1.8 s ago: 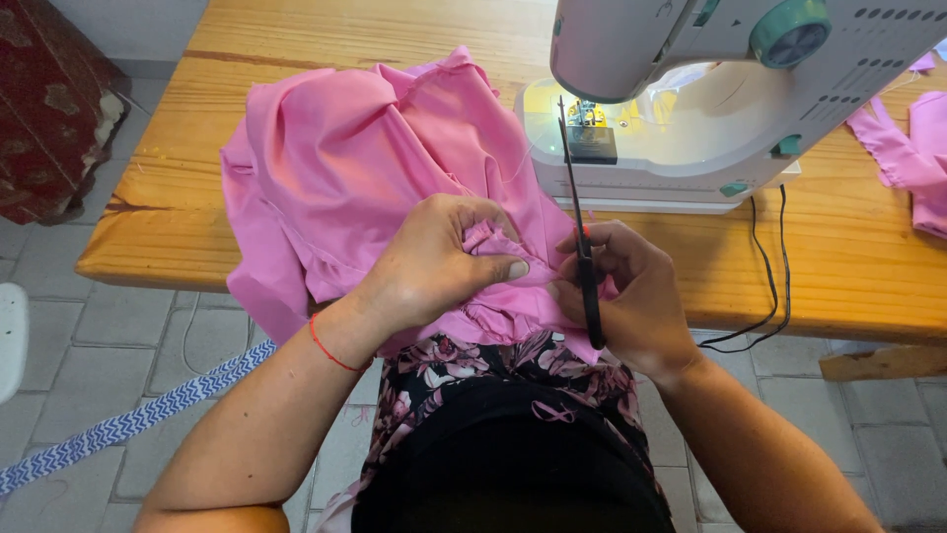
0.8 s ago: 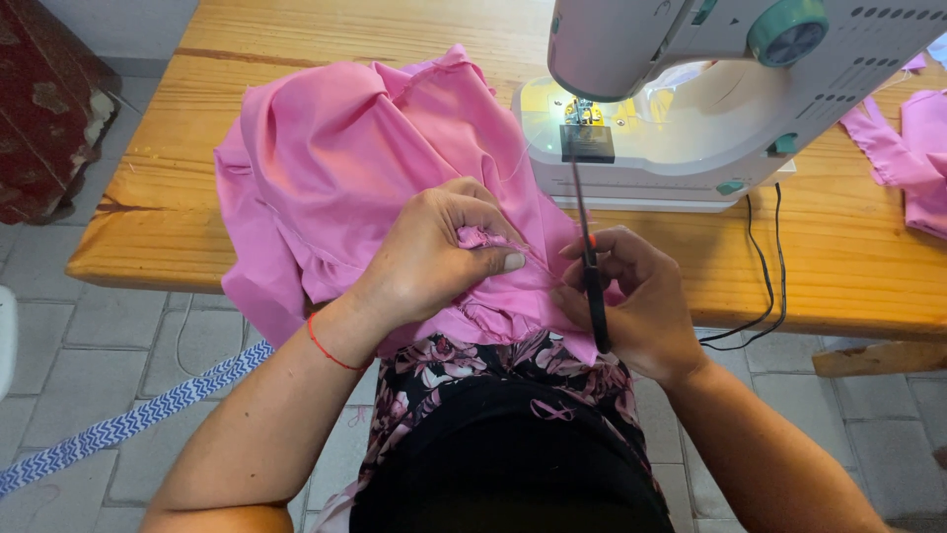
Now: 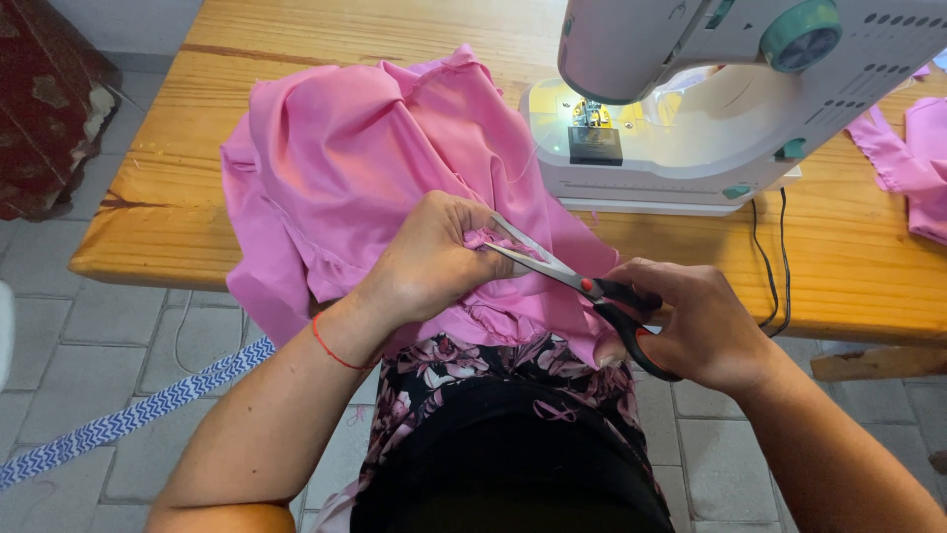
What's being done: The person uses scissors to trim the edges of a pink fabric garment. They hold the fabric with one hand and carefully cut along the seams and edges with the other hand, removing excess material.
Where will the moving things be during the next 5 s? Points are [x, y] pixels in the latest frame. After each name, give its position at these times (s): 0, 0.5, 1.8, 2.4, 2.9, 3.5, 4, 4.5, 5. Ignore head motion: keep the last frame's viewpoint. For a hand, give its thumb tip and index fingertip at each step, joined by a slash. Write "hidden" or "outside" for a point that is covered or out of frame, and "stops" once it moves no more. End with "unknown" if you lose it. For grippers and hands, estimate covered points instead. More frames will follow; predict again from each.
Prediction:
left hand: [527, 273]/[530, 255] [514, 259]/[511, 241] [527, 260]/[529, 252] [497, 271]/[499, 260] [505, 261]/[509, 254] [511, 274]/[510, 271] [513, 274]/[511, 272] [518, 266]/[510, 273] [518, 255]/[505, 262]
right hand: [590, 351]/[597, 296] [600, 346]/[609, 298] [590, 324]/[596, 286] [595, 339]/[603, 294] [594, 341]/[604, 296] [582, 322]/[587, 286] [591, 323]/[595, 286] [599, 354]/[601, 289] [601, 349]/[605, 287]

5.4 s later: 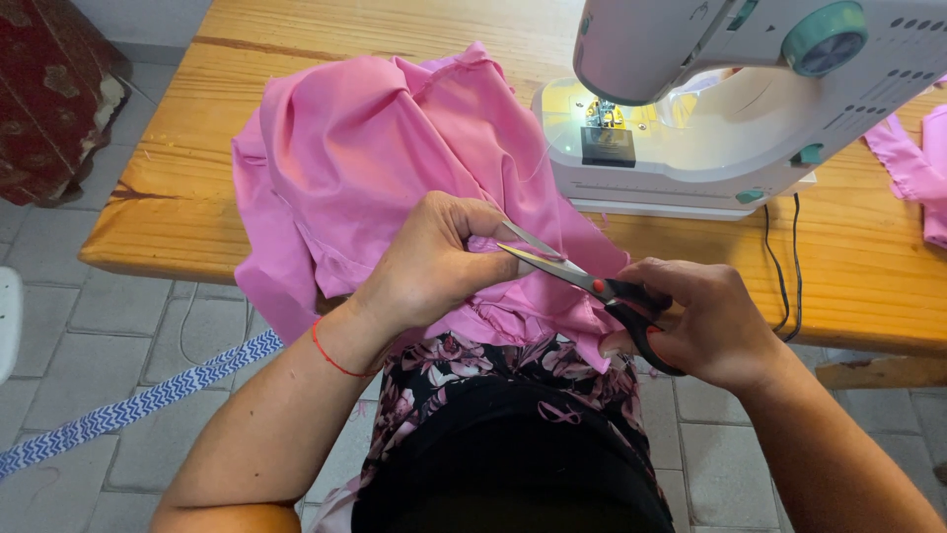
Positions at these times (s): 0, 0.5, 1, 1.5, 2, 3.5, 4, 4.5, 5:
black-handled scissors: [599, 287] [647, 280] [654, 216] [672, 218] [640, 238] [598, 293] [599, 291] [606, 294] [598, 291]
left hand: [521, 264]/[549, 257] [540, 267]/[539, 267] [483, 272]/[484, 258] [424, 235]/[424, 247] [503, 243]/[512, 235] [530, 284]/[519, 277] [535, 271]/[521, 285] [523, 258]/[530, 250] [529, 263]/[536, 265]
right hand: [601, 351]/[609, 290] [627, 350]/[621, 283] [584, 278]/[606, 237] [598, 275]/[624, 241] [579, 285]/[605, 250] [600, 377]/[609, 291] [611, 360]/[610, 292] [614, 360]/[613, 295] [602, 353]/[607, 290]

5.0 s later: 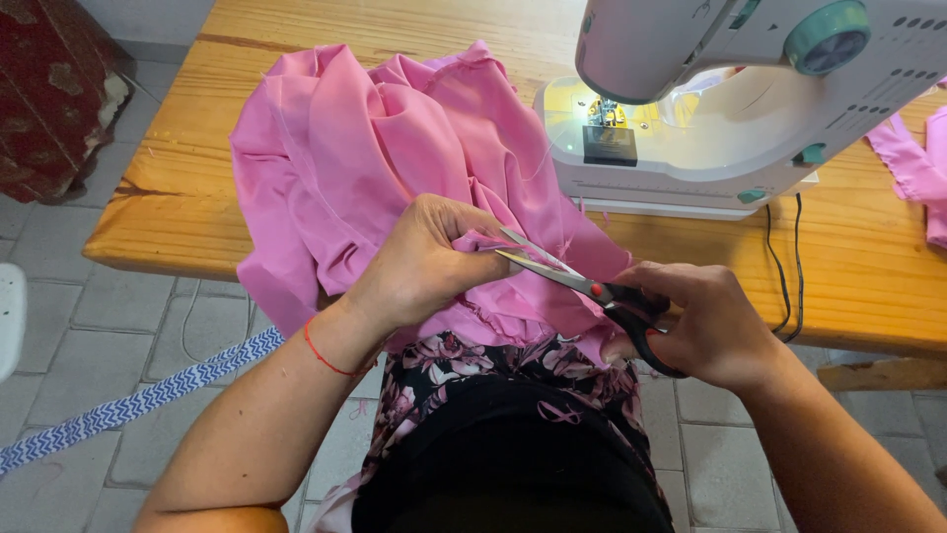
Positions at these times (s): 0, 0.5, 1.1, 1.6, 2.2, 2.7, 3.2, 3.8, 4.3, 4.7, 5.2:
left hand: [528, 261]/[535, 264] [524, 270]/[536, 262] [506, 260]/[516, 255] [511, 275]/[523, 268] [523, 279]/[536, 269] [433, 239]/[443, 248] [522, 267]/[525, 253] [529, 259]/[535, 254] [522, 258]/[533, 255] [513, 254]/[524, 266] [516, 257]/[528, 257]
right hand: [601, 352]/[607, 289] [600, 343]/[612, 294] [608, 342]/[617, 294] [593, 348]/[601, 293] [605, 345]/[615, 294] [620, 351]/[626, 292] [616, 353]/[620, 293] [596, 347]/[604, 290] [590, 344]/[599, 289] [598, 345]/[607, 287] [598, 347]/[608, 288]

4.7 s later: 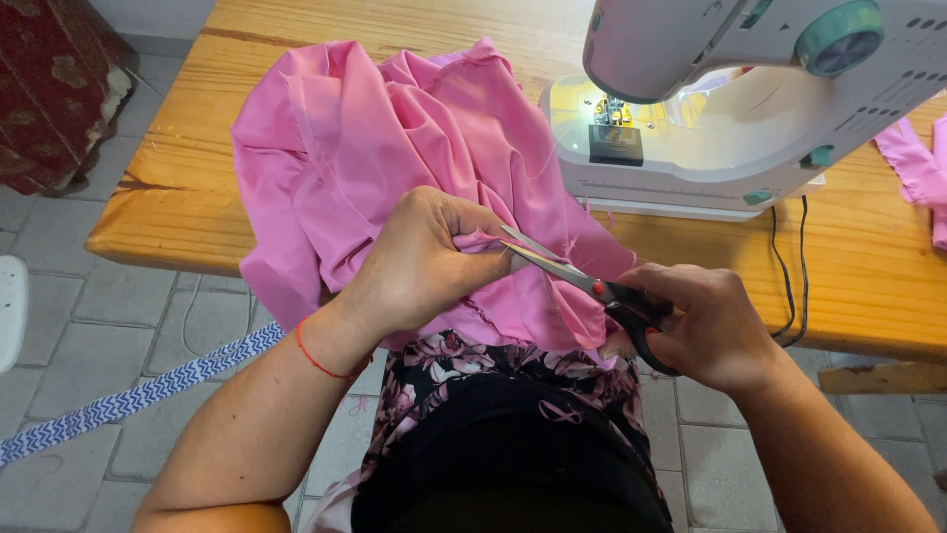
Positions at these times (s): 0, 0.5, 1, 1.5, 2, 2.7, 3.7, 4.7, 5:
left hand: [519, 254]/[530, 266] [522, 257]/[534, 257] [533, 266]/[542, 260] [451, 243]/[468, 237] [518, 257]/[517, 261] [512, 248]/[505, 266] [496, 250]/[509, 245] [503, 262]/[513, 257] [506, 261]/[514, 254]
right hand: [602, 345]/[612, 288] [602, 348]/[613, 289] [585, 329]/[600, 288] [603, 341]/[619, 297] [607, 353]/[616, 285] [606, 347]/[618, 284] [593, 332]/[611, 289] [580, 333]/[600, 283] [590, 333]/[611, 284]

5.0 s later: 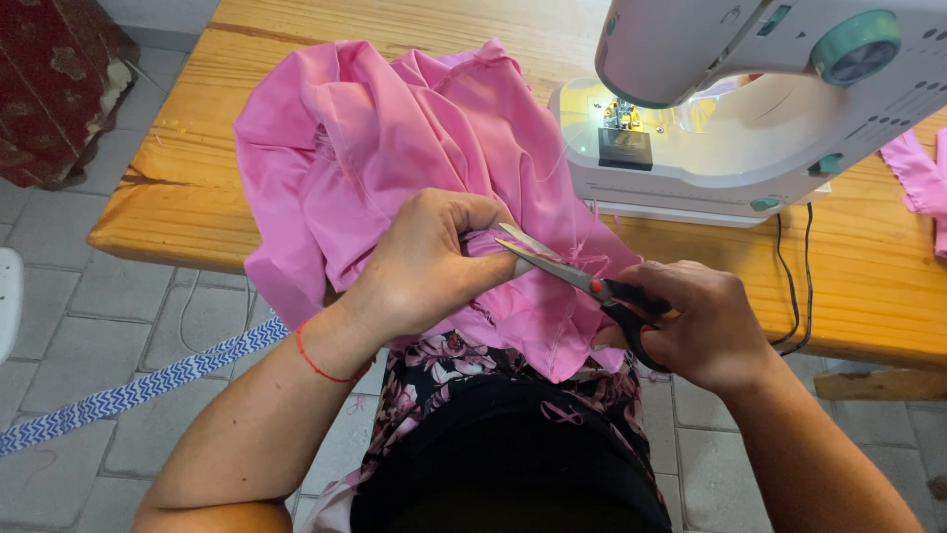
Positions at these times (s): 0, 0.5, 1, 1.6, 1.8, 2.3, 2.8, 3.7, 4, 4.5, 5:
pink fabric garment: [425, 176] [449, 164] [426, 165] [428, 166] [428, 166] [428, 163] [424, 168] [426, 168] [425, 169] [464, 170] [425, 156]
black-handled scissors: [598, 287] [619, 292] [614, 297] [604, 295] [601, 292] [608, 294] [593, 287] [601, 293] [594, 288] [614, 291] [618, 294]
left hand: [517, 264]/[525, 257] [452, 222]/[450, 235] [528, 270]/[531, 251] [524, 260]/[524, 273] [511, 264]/[508, 275] [524, 248]/[524, 257] [514, 259]/[466, 270] [505, 253]/[523, 260] [517, 257]/[478, 275] [455, 219]/[462, 229] [530, 269]/[515, 248]
right hand: [596, 336]/[618, 288] [615, 353]/[628, 291] [612, 357]/[628, 292] [604, 353]/[613, 290] [600, 348]/[611, 293] [609, 349]/[623, 289] [591, 344]/[609, 282] [624, 323]/[618, 285] [592, 343]/[608, 283] [613, 349]/[627, 288] [616, 354]/[629, 290]

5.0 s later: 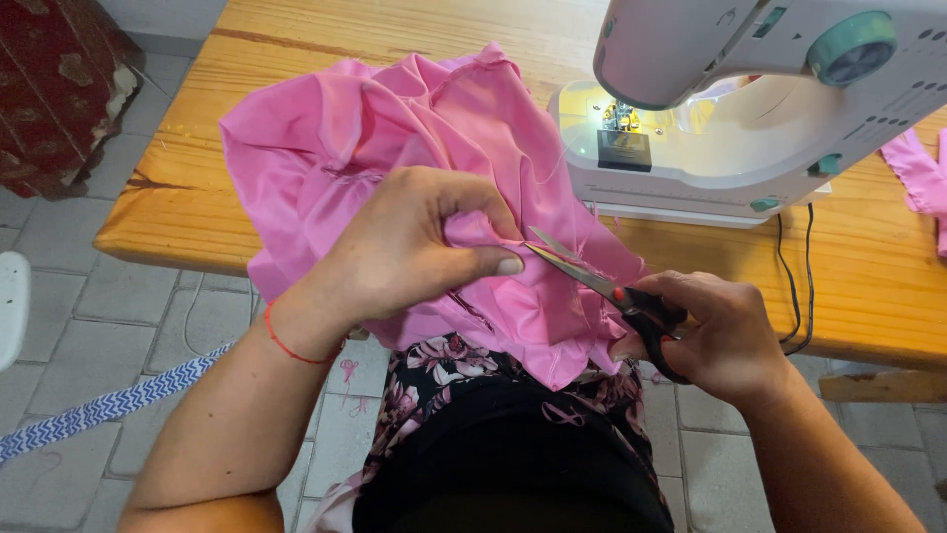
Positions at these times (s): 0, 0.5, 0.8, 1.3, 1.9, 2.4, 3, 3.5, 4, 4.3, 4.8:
pink fabric garment: [425, 158] [419, 163] [418, 164] [418, 166] [417, 162] [416, 167] [467, 170] [423, 156] stops
black-handled scissors: [618, 295] [618, 296] [615, 297] [604, 291] [609, 294] [586, 284] [611, 292] [617, 293] [615, 294] [614, 297] [600, 287]
left hand: [529, 270]/[514, 248] [532, 258]/[548, 249] [521, 259]/[541, 257] [527, 264]/[552, 256] [532, 251]/[536, 256] [538, 260]/[537, 274] [481, 232]/[471, 236] [533, 274]/[522, 247] [523, 253]/[535, 249] [521, 253]/[530, 257] [530, 263]/[475, 260]
right hand: [617, 355]/[630, 290] [615, 352]/[629, 290] [610, 357]/[623, 294] [598, 346]/[614, 288] [608, 353]/[624, 292] [588, 343]/[606, 274] [654, 332]/[628, 286] [611, 351]/[628, 290] [608, 356]/[625, 291] [609, 354]/[623, 294] [595, 347]/[613, 285]

